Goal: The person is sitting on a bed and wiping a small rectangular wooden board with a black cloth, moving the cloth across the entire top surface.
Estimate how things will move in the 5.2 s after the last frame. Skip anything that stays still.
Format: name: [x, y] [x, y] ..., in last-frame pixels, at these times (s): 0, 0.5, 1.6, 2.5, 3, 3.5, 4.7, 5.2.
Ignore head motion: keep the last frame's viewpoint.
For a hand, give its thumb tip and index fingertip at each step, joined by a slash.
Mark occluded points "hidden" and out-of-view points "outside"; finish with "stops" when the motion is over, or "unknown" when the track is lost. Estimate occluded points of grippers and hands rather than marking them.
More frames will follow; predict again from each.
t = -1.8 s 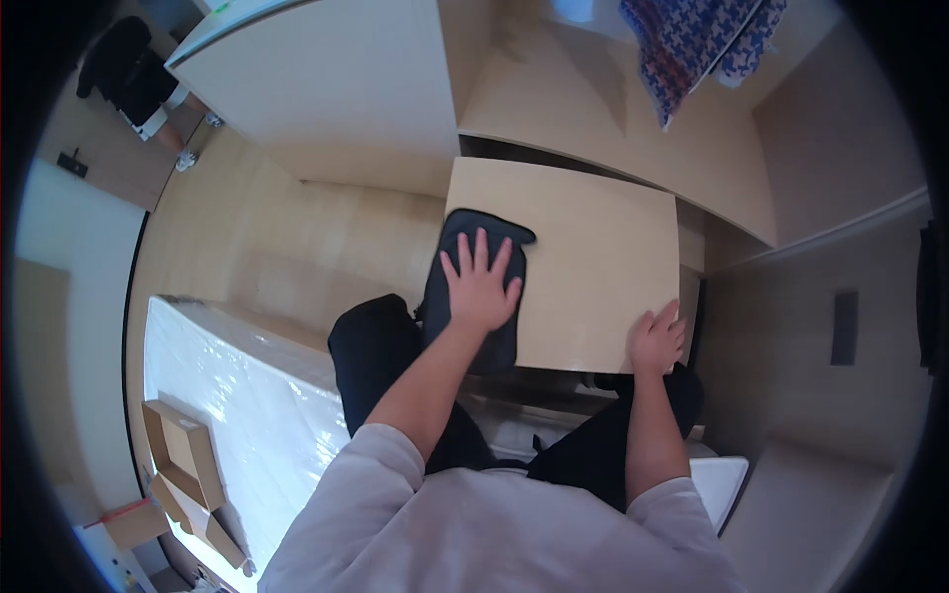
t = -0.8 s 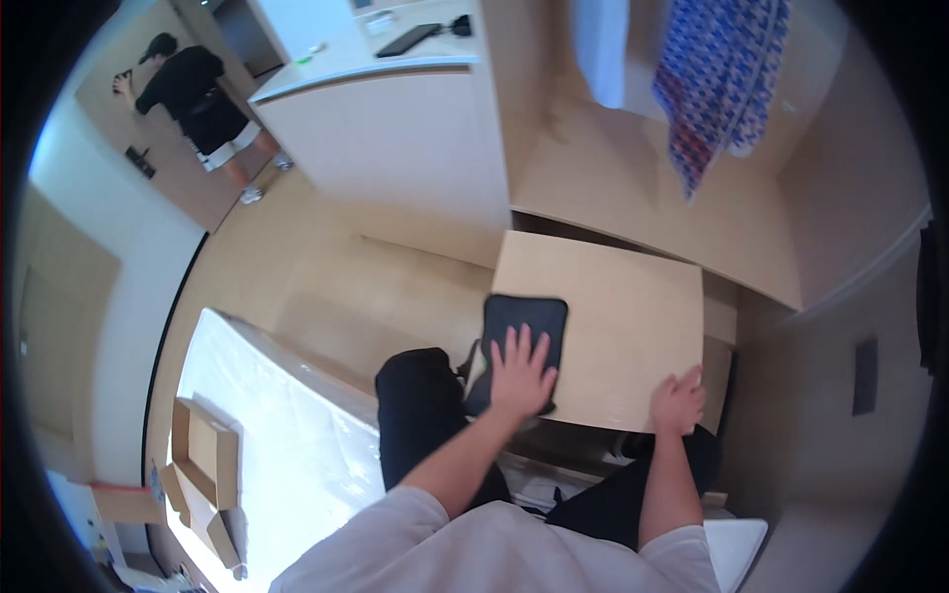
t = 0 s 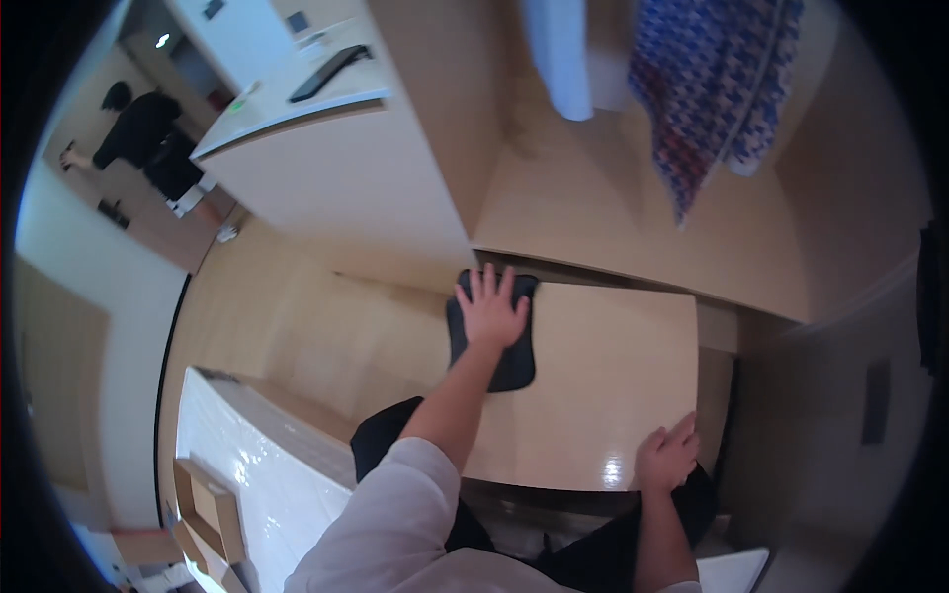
black cloth with green underside: [492, 328] [489, 339] [486, 316] [494, 427] [487, 314] [506, 406] [491, 337] [515, 436]
left hand: [523, 299]/[506, 268] [523, 337]/[510, 306] [515, 292]/[498, 261] [532, 420]/[514, 376] [517, 286]/[494, 259] [539, 432]/[524, 388] [519, 336]/[501, 297] [553, 460]/[545, 417]
right hand: [664, 435]/[699, 418] [656, 423]/[693, 407] [655, 433]/[692, 415] [662, 424]/[696, 408] [653, 434]/[691, 416] [663, 415]/[698, 399] [657, 425]/[694, 410] [663, 417]/[698, 403]

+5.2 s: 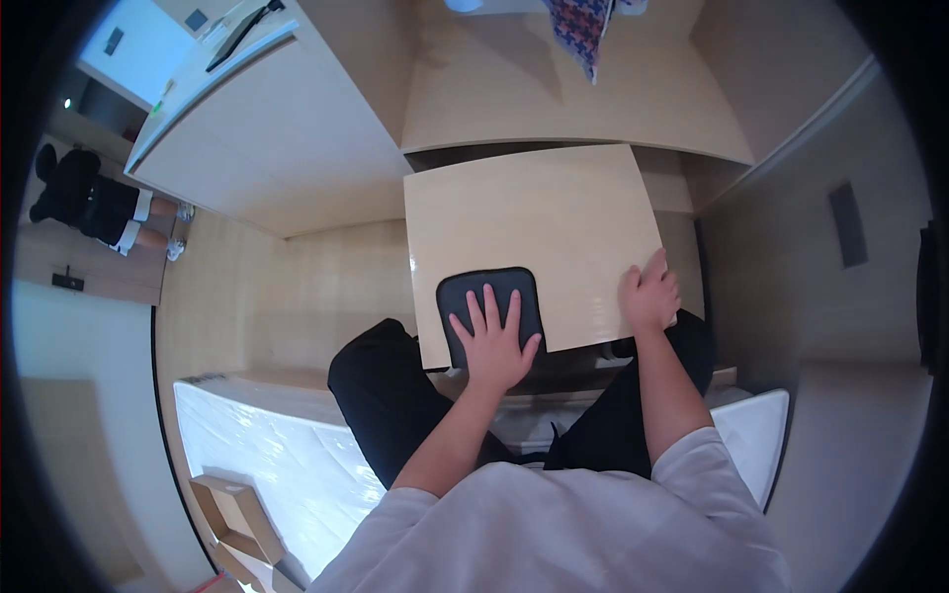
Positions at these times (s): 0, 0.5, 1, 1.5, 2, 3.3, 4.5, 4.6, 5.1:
black cloth with green underside: [489, 320] [483, 209] [547, 279] [563, 311] [610, 207] [474, 317] [435, 236] [440, 250] [462, 320]
left hand: [535, 336]/[513, 292] [514, 187]/[490, 156] [583, 276]/[559, 237] [446, 300]/[412, 279] [442, 299]/[416, 301] [455, 309]/[430, 290] [437, 205]/[407, 191] [446, 226]/[416, 203] [503, 330]/[479, 292]
right hand: [633, 272]/[665, 251] [625, 286]/[660, 264] [627, 270]/[660, 249] [536, 337]/[538, 296] [585, 180]/[602, 151] [457, 323]/[451, 289] [649, 273]/[660, 287] [648, 271]/[660, 285] [652, 265]/[661, 279]

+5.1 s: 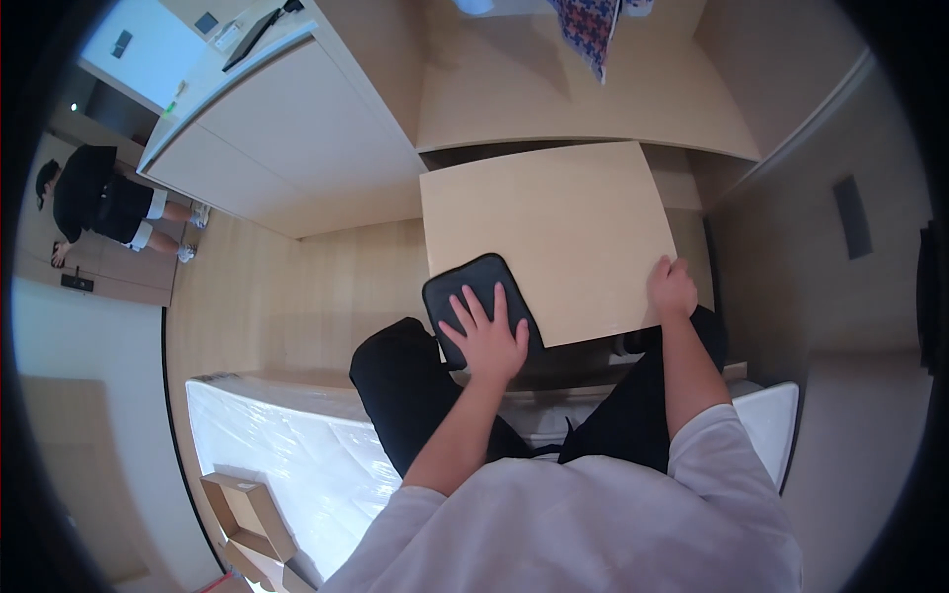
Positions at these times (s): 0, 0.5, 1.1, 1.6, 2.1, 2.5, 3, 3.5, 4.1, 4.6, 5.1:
black cloth with green underside: [480, 313] [467, 221] [487, 218] [519, 224] [551, 230] [577, 236] [575, 314] [580, 247] [564, 227] [624, 294] [574, 194]
left hand: [521, 322]/[496, 285] [487, 189]/[465, 160] [528, 233]/[506, 198] unknown
right hand: [664, 258]/[673, 272] [664, 269]/[672, 284] [662, 260]/[669, 276] [668, 255]/[675, 269] [665, 267]/[673, 280] [668, 258]/[675, 272] [577, 318]/[582, 280] [560, 213]/[566, 178] [532, 231]/[531, 192] [592, 280]/[611, 243] [542, 163]/[569, 140]

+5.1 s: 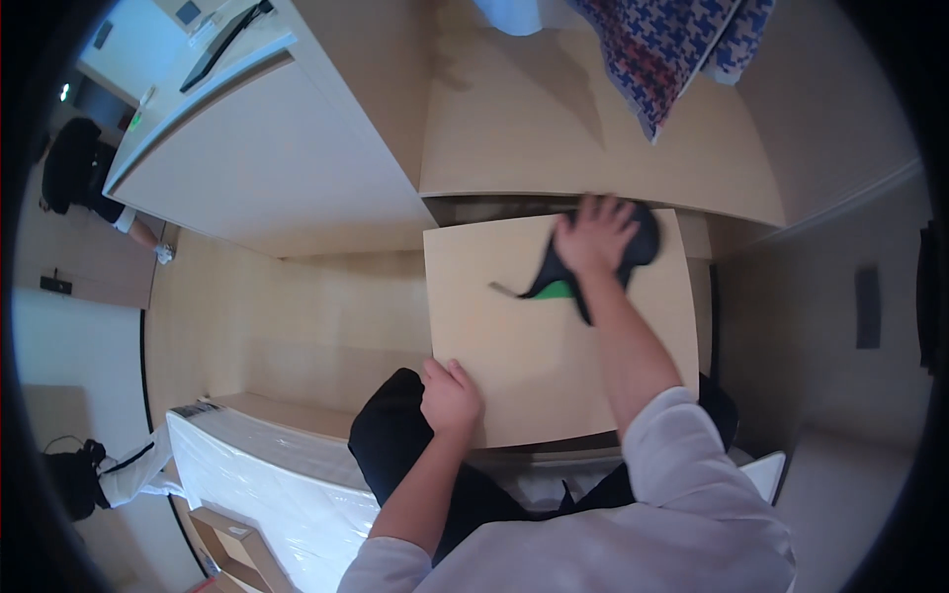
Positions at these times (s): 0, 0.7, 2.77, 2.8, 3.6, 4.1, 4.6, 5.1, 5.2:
black cloth with green underside: [596, 256] [629, 312] [572, 393] [588, 390] [648, 259] [653, 319] [650, 364] [644, 262] [644, 253]
left hand: [454, 360]/[442, 371] [457, 346]/[443, 353] [444, 353]/[439, 345] [441, 354]/[433, 347] [448, 371]/[435, 384] [451, 357]/[438, 368] [455, 357]/[439, 364] [467, 369]/[453, 377] [469, 367]/[456, 376]
right hand: [565, 218]/[597, 192] [604, 288]/[630, 256] [533, 413]/[544, 376] [553, 403]/[568, 366] [655, 208]/[671, 210] [671, 298]/[684, 301] [638, 343]/[668, 310] [635, 223]/[653, 195] [634, 215]/[654, 190]

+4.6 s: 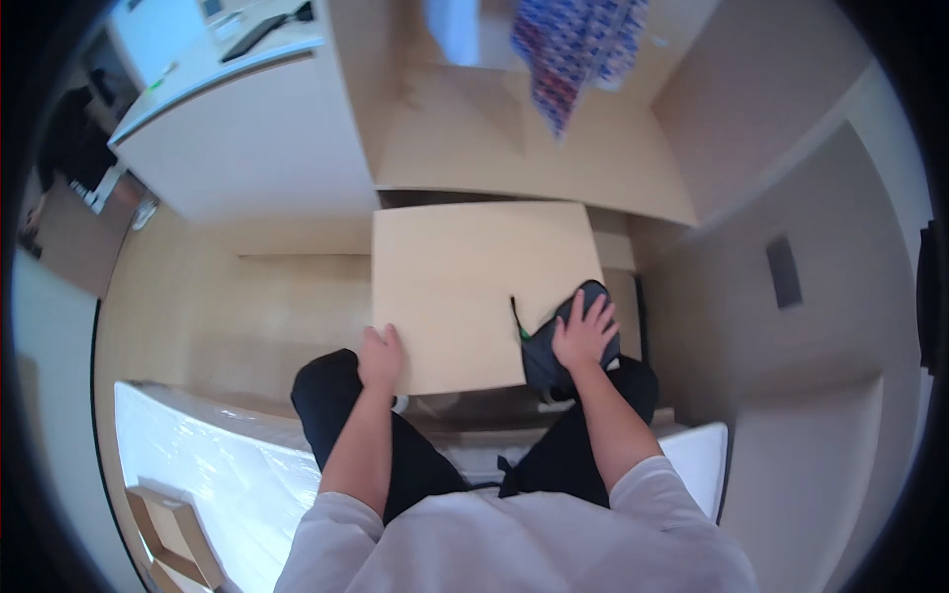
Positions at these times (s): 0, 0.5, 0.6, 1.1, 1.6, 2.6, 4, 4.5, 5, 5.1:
black cloth with green underside: [571, 341] [563, 258] [563, 250] [525, 330] [524, 352] [444, 309] [407, 272] [423, 380] [414, 322] [411, 292]
left hand: [391, 327]/[377, 337] [401, 334]/[389, 345] [404, 331]/[392, 344] [401, 322]/[391, 334] [399, 323]/[389, 335] [391, 313]/[391, 323] [420, 229]/[396, 206] [456, 372]/[428, 337] [435, 285]/[407, 253] [433, 256]/[405, 226]
right hand: [558, 322]/[584, 291] [554, 224]/[570, 202] [554, 217]/[572, 197] [504, 316]/[514, 278] [496, 363]/[508, 323] [414, 321]/[408, 284] [569, 332]/[595, 306] [575, 322]/[599, 298] [577, 332]/[602, 305] [577, 335]/[602, 307]

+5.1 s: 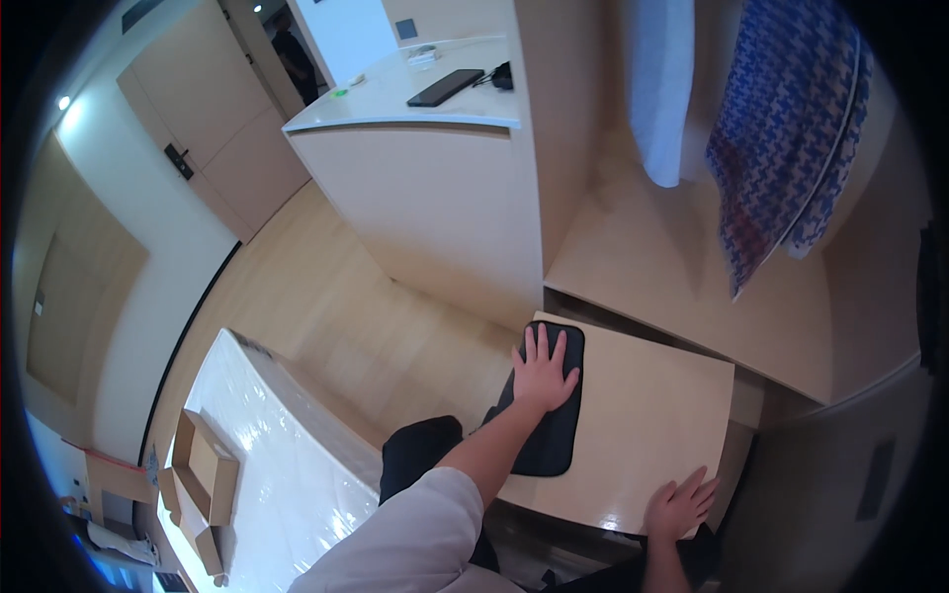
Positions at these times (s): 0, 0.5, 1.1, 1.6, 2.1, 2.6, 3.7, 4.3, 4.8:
black cloth with green underside: [541, 397] [550, 368] [542, 470] [565, 365] [545, 430] [526, 456] [531, 492] [577, 386] [595, 395]
left hand: [575, 370]/[559, 331] [589, 353]/[577, 317] [576, 488]/[575, 446] [602, 342]/[590, 306] [580, 435]/[578, 394] [566, 444]/[558, 402] [565, 498]/[564, 459] [614, 367]/[602, 331] [628, 389]/[622, 352]

